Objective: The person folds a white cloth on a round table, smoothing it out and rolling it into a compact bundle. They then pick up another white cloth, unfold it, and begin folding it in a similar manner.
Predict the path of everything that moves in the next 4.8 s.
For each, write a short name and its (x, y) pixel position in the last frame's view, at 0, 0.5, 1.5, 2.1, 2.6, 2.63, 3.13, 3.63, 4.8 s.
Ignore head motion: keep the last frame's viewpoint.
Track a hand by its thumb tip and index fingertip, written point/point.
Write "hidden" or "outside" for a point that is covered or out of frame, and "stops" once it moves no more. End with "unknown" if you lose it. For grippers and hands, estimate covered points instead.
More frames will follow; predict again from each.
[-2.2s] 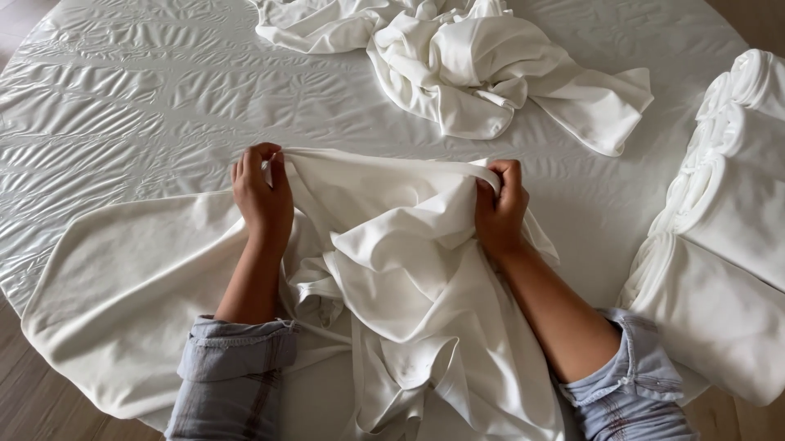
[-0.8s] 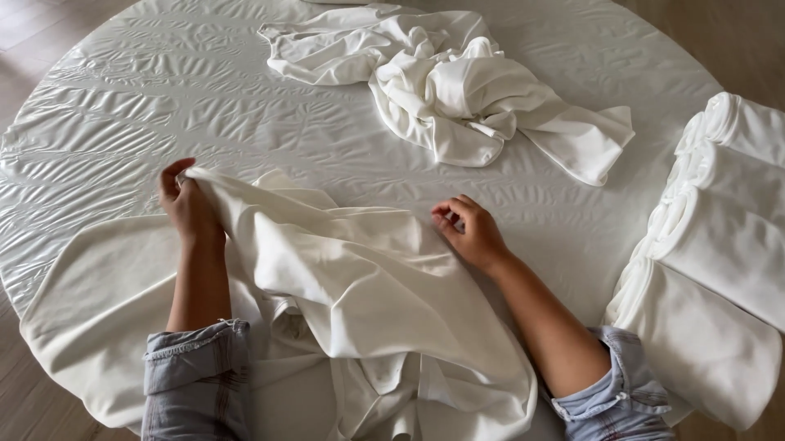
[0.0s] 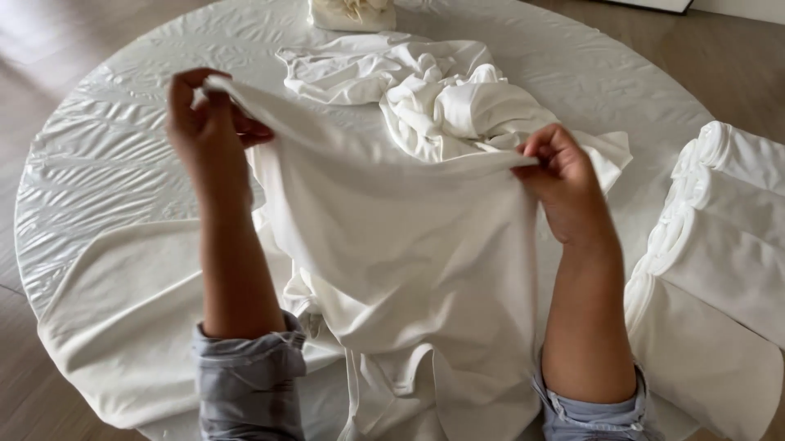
white cloth cover with a rounded end: (368, 276) (372, 284) (386, 290) (400, 277) (364, 277) (368, 284) (391, 259) (417, 261) (446, 256)
left hand: (217, 96)/(218, 81) (280, 118)/(274, 125) (420, 198)/(410, 177) (412, 237)/(411, 233) (397, 218)/(386, 201) (418, 244)/(401, 220) (426, 237)/(400, 230) (468, 367)/(466, 325) (362, 246)/(369, 237)
right hand: (520, 161)/(541, 151) (528, 164)/(549, 149) (536, 154)/(550, 136) (625, 158)/(650, 137) (598, 150)/(610, 134) (602, 149)/(613, 134) (650, 152)/(674, 122) (728, 135)/(716, 129) unknown

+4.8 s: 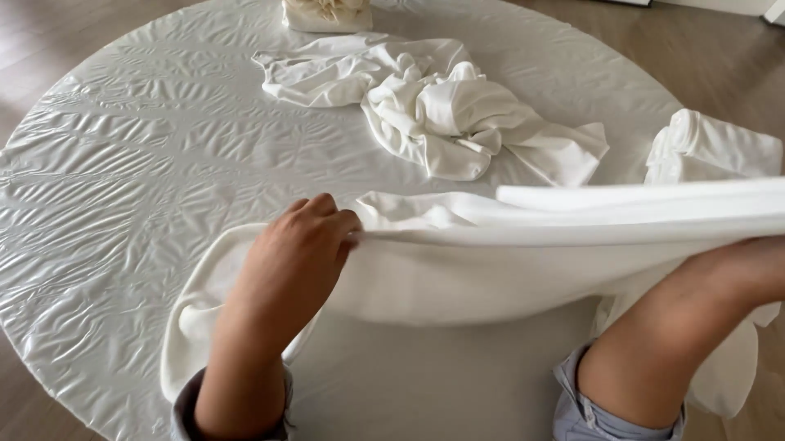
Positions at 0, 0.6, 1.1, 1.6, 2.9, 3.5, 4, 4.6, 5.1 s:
white cloth cover with a rounded end: (429, 251) (453, 257) (394, 311) (382, 280) (361, 251) (354, 269) (335, 179) (351, 182) (362, 180)
left hand: (347, 246)/(353, 236) (230, 218)/(229, 212) (87, 216)/(115, 175) (161, 233)/(188, 224) outside (97, 242)/(108, 226) (100, 239)/(110, 225) (114, 246)/(124, 225) (108, 246)/(108, 225)

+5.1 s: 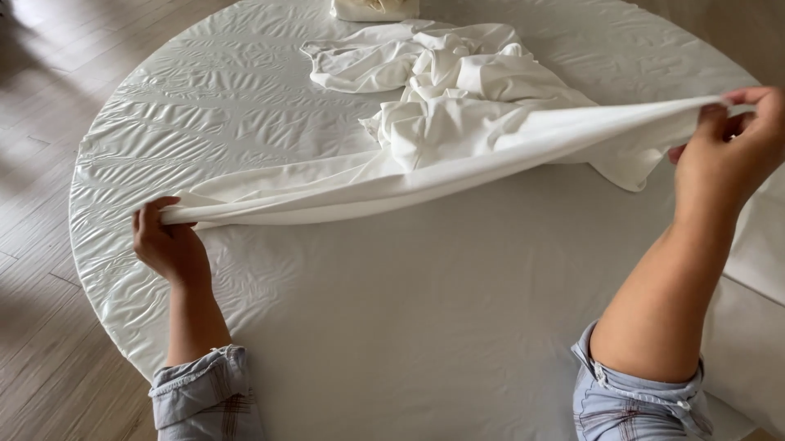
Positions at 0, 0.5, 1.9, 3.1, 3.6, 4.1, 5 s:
white cloth cover with a rounded end: (423, 165) (425, 189) (427, 245) (403, 212) (395, 214) (399, 211) (402, 230)
left hand: (179, 223)/(180, 202) (194, 234)/(211, 211) (250, 228)/(275, 210) (158, 339)/(174, 319) (374, 280)/(370, 262) (420, 247)/(413, 251) (448, 302)/(431, 288)
right hand: (716, 113)/(720, 104) (672, 136)/(647, 119) (543, 193)/(535, 191) (624, 209)/(637, 233) (616, 191)/(636, 187) (629, 196)/(635, 168) (579, 159)/(578, 144)

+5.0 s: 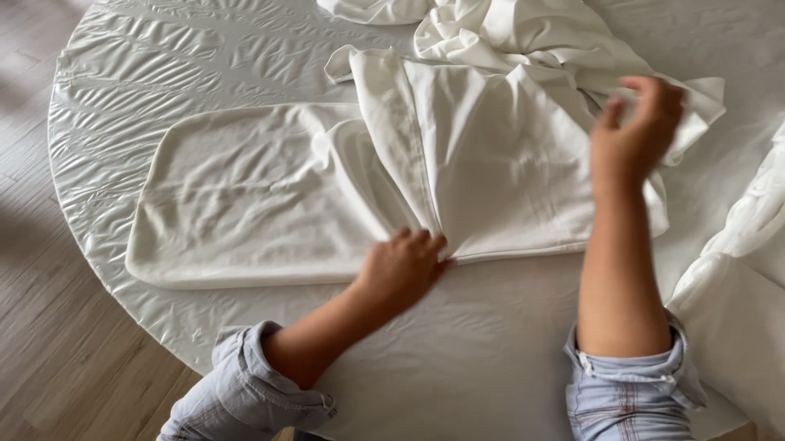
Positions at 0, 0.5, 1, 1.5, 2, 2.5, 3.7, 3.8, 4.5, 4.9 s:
white cloth cover with a rounded end: (405, 178) (405, 181) (423, 182) (418, 178) (424, 182) (415, 177) (419, 171) (416, 175) (400, 174) (406, 183)
left hand: (447, 260)/(430, 243) (256, 177)/(230, 164) (242, 173)/(218, 166) (252, 176)/(219, 164) (250, 175)/(215, 164) (248, 176)/(217, 163) (417, 102)/(411, 94) (402, 100)/(400, 94) (231, 143)/(217, 126) (230, 135)/(210, 122)
right hand: (616, 111)/(620, 93) (434, 179)/(436, 153) (353, 162)/(354, 143) (478, 126)/(519, 109) (434, 134)/(443, 103) (412, 151)/(421, 139) (400, 274)/(395, 267) (393, 274)/(387, 259) (330, 117)/(335, 109) (331, 123)/(340, 94)

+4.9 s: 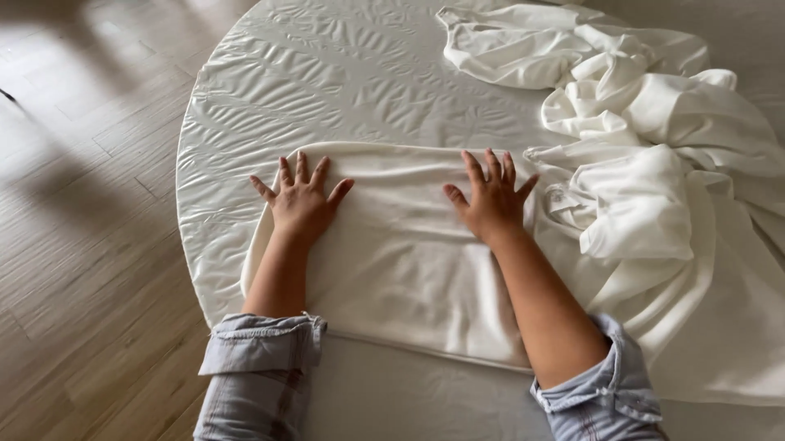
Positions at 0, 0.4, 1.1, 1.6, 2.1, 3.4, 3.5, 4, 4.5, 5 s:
white cloth cover with a rounded end: (521, 263) (533, 260) (528, 262) (524, 258) (521, 258) (514, 255) (513, 256) (556, 268) (560, 275) (517, 262)
left hand: (346, 177)/(325, 158) (376, 173)/(370, 161) (410, 193)/(414, 165) (379, 176)/(363, 150) (369, 172)/(352, 149) (367, 171)/(351, 146) (368, 171)/(350, 146) (351, 217)/(329, 186) (367, 247)/(345, 227) (579, 282)/(571, 246)
right hand: (450, 182)/(463, 152) (442, 192)/(454, 167) (428, 187)/(439, 161) (443, 188)/(456, 160) (428, 199)/(438, 168) (433, 329)/(431, 279) (474, 321)/(477, 270) (509, 315)/(514, 270) (651, 279)/(680, 242) (738, 265)/(761, 254)

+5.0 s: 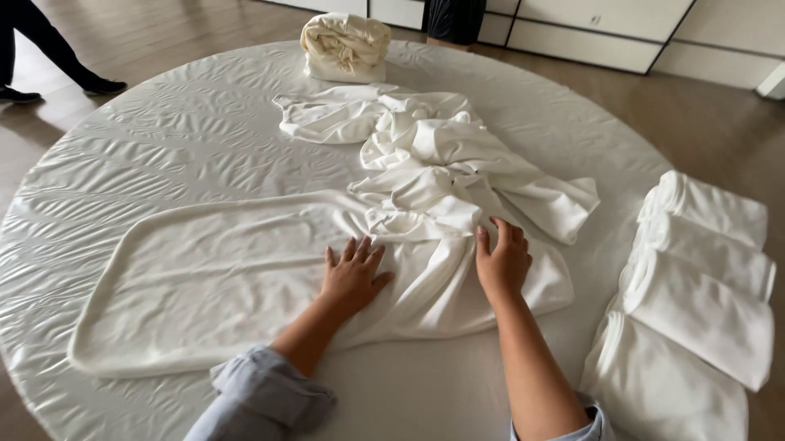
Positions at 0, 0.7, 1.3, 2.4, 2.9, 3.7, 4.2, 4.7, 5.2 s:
white cloth cover with a rounded end: (343, 269) (344, 268) (337, 278) (336, 271) (331, 271) (334, 280) (342, 277) (333, 282) (340, 274)
left hand: (390, 272)/(384, 247) (394, 278)/(390, 253) (400, 286)/(399, 272) (399, 267)/(401, 238) (393, 262)/(385, 244) (444, 314)/(442, 295) (319, 235)/(301, 220) (313, 240)/(293, 224) (310, 226)/(296, 220)
right hand: (481, 229)/(494, 219) (518, 200)/(523, 195) (493, 223)/(506, 210) (396, 282)/(414, 285) (426, 239)/(424, 229) (491, 219)/(501, 210) (528, 218)/(527, 216) (470, 231)/(485, 219) (461, 227)/(476, 212)

